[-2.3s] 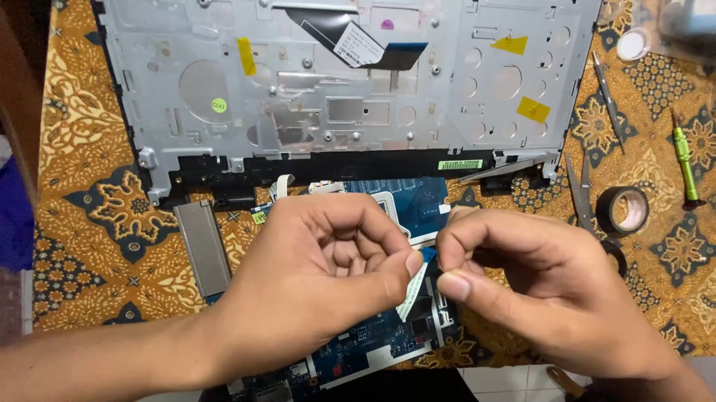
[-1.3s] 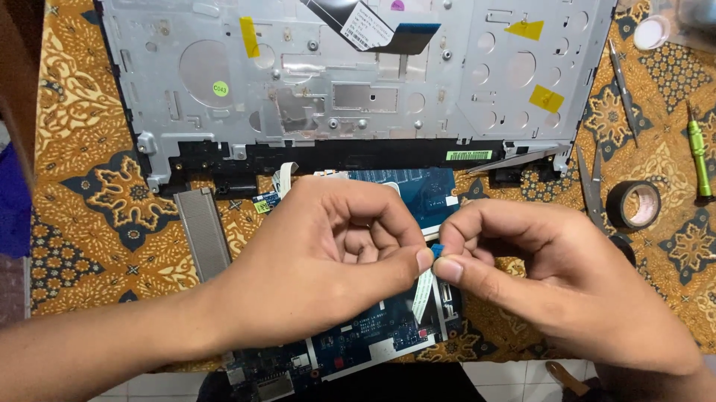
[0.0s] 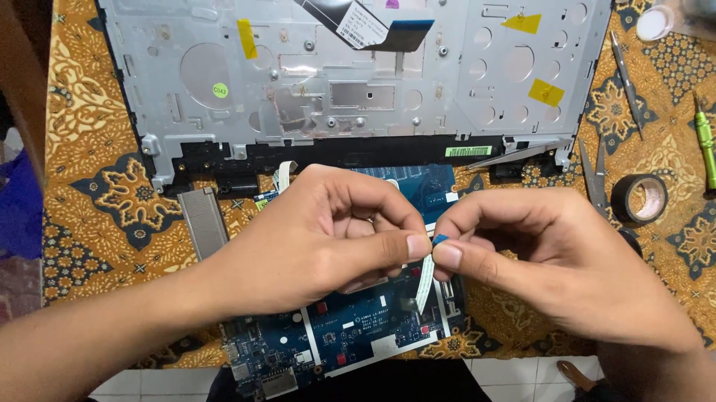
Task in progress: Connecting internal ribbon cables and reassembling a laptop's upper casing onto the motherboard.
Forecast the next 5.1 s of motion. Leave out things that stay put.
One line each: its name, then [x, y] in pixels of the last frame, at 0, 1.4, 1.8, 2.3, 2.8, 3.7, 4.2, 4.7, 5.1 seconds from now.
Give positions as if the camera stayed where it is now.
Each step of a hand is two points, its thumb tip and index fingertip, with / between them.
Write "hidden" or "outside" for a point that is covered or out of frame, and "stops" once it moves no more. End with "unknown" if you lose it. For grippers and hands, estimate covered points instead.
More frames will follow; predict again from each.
white flat ribbon cable with blue ends: [426, 277] [429, 249] [426, 236] [421, 236] [421, 238] [430, 259] [446, 298] [432, 293] [432, 296]
left hand: [428, 245]/[421, 262] [424, 263]/[417, 250] [427, 257]/[412, 267] [426, 266]/[407, 271] [429, 263]/[406, 271] [420, 278]/[410, 281] [423, 307]/[425, 276] [418, 303]/[419, 287] [426, 313]/[426, 296]
right hand: [436, 249]/[440, 266] [449, 228]/[442, 226] [440, 246]/[438, 223] [431, 234]/[436, 238] [427, 238]/[429, 232] [436, 266]/[444, 242] [449, 293]/[454, 275] [432, 301]/[441, 276] [444, 306]/[444, 284]

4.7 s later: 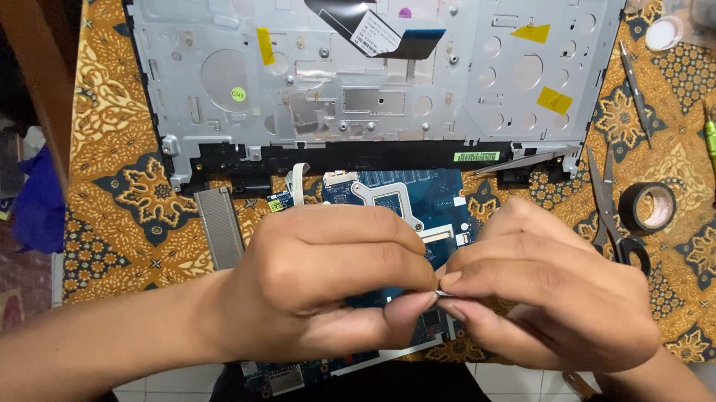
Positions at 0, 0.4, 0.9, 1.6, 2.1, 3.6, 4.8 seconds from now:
white flat ribbon cable with blue ends: [442, 294] [442, 296] [496, 235] [438, 175] [431, 168] [415, 255] [436, 320]
left hand: [429, 301]/[430, 287] [437, 311]/[436, 296] [444, 296]/[469, 201] [442, 271]/[444, 245] [433, 248]/[429, 216] [429, 301]/[405, 261] [434, 345]/[459, 302]
right hand: [441, 302]/[450, 278] [453, 307]/[453, 285] [519, 164]/[505, 162] [484, 173]/[470, 139] [451, 277]/[444, 237] [481, 339]/[520, 301] [491, 349]/[503, 332]

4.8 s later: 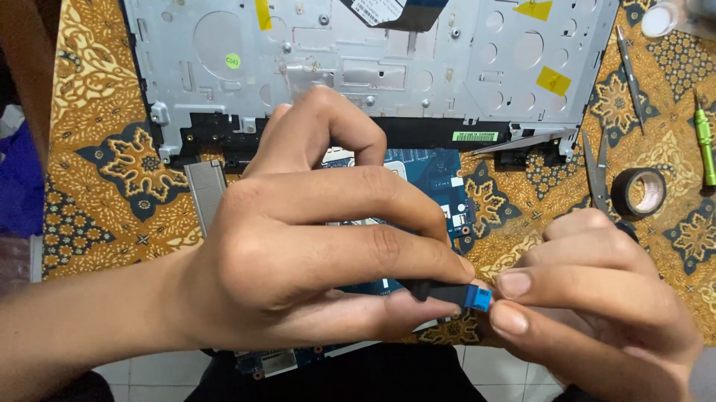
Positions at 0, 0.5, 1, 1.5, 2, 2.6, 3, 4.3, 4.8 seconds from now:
white flat ribbon cable with blue ends: [439, 291] [439, 295] [442, 301] [450, 307] [472, 318] [471, 346] [472, 353] [471, 337] [449, 288]
left hand: [443, 306]/[466, 267] [443, 305]/[471, 271] [450, 312]/[470, 276] [450, 314]/[467, 287] [449, 323]/[469, 284] [401, 381]/[475, 330] [409, 371]/[479, 336] [407, 348]/[455, 325] [444, 329]/[469, 275]
right hand: [490, 325]/[504, 305] [490, 319]/[488, 294] [491, 305]/[492, 310] [467, 327]/[500, 317] [479, 344]/[499, 309] [541, 273]/[513, 347] [575, 257]/[513, 351] [534, 265]/[497, 320] [580, 268]/[516, 294]

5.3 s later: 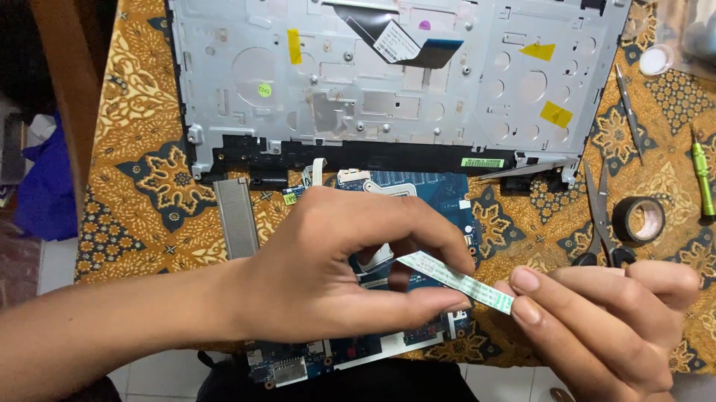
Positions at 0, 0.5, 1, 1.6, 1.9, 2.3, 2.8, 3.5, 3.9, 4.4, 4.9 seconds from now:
white flat ribbon cable with blue ends: [431, 268] [428, 283] [440, 284] [491, 248] [505, 248] [460, 287] [482, 301] [468, 301] [468, 296] [463, 309] [456, 330]
left hand: [459, 300]/[462, 270] [464, 311]/[461, 275] [464, 320]/[468, 264] [458, 376]/[498, 317] [456, 352]/[491, 317] [467, 299]/[460, 273] [452, 288]/[471, 284] [462, 299]/[460, 270] [459, 297]/[459, 274] [471, 342]/[467, 300] [457, 354]/[442, 335]
right hand: [517, 320]/[524, 301] [528, 311]/[519, 312] [508, 284]/[525, 302] [517, 253]/[524, 249] [528, 254]/[548, 264] [514, 293]/[547, 310] [531, 349]/[494, 299] [491, 316]/[490, 306] [484, 309]/[487, 292] [472, 301]/[485, 306] [458, 334]/[460, 314]

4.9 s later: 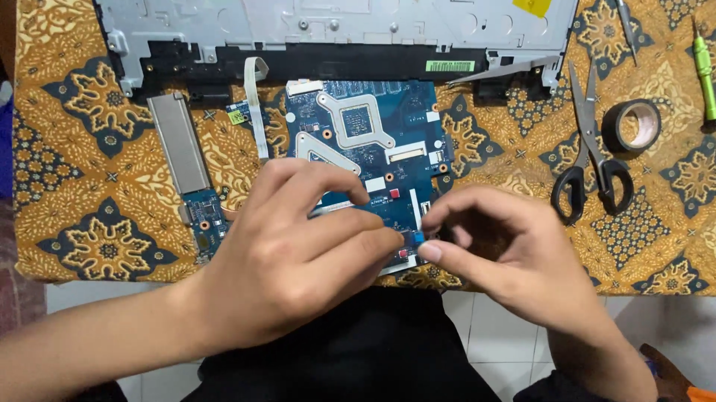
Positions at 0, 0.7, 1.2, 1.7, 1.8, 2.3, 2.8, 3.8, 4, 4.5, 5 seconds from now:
white flat ribbon cable with blue ends: [413, 238] [406, 236] [424, 226] stops
left hand: [401, 249]/[389, 234] [401, 238]/[388, 233] [421, 223]/[398, 229] [424, 237]/[414, 226] [424, 236]/[413, 227] [425, 235]/[414, 229] [425, 239]/[411, 232] [414, 207]/[393, 239] [429, 222]/[404, 232] [413, 207]/[392, 236] [426, 226]/[396, 231]
right hand: [422, 251]/[424, 230] [440, 242]/[434, 229] [449, 244]/[449, 230] [448, 244]/[448, 228] [449, 243]/[448, 227] [448, 243]/[447, 226] [447, 244]/[447, 227] stops

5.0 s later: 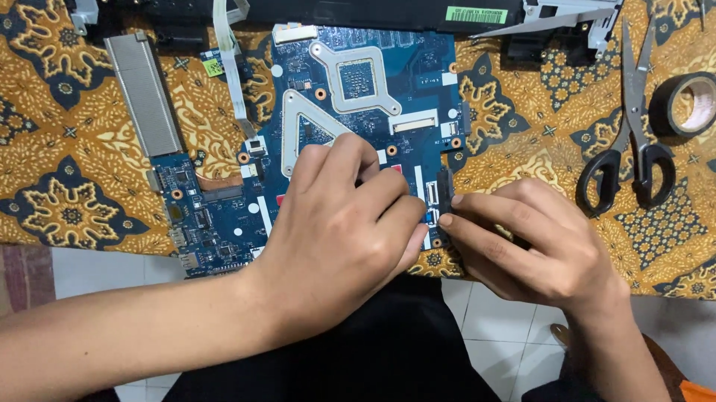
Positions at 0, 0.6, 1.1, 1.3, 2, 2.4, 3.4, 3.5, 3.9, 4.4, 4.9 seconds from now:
left hand: [426, 214]/[391, 218] [427, 215]/[394, 218] [414, 224]/[408, 223] [418, 220]/[400, 213] [412, 221]/[385, 229] [401, 214]/[383, 229] [403, 194]/[385, 236] [408, 196]/[388, 234] [429, 201]/[392, 229] stops

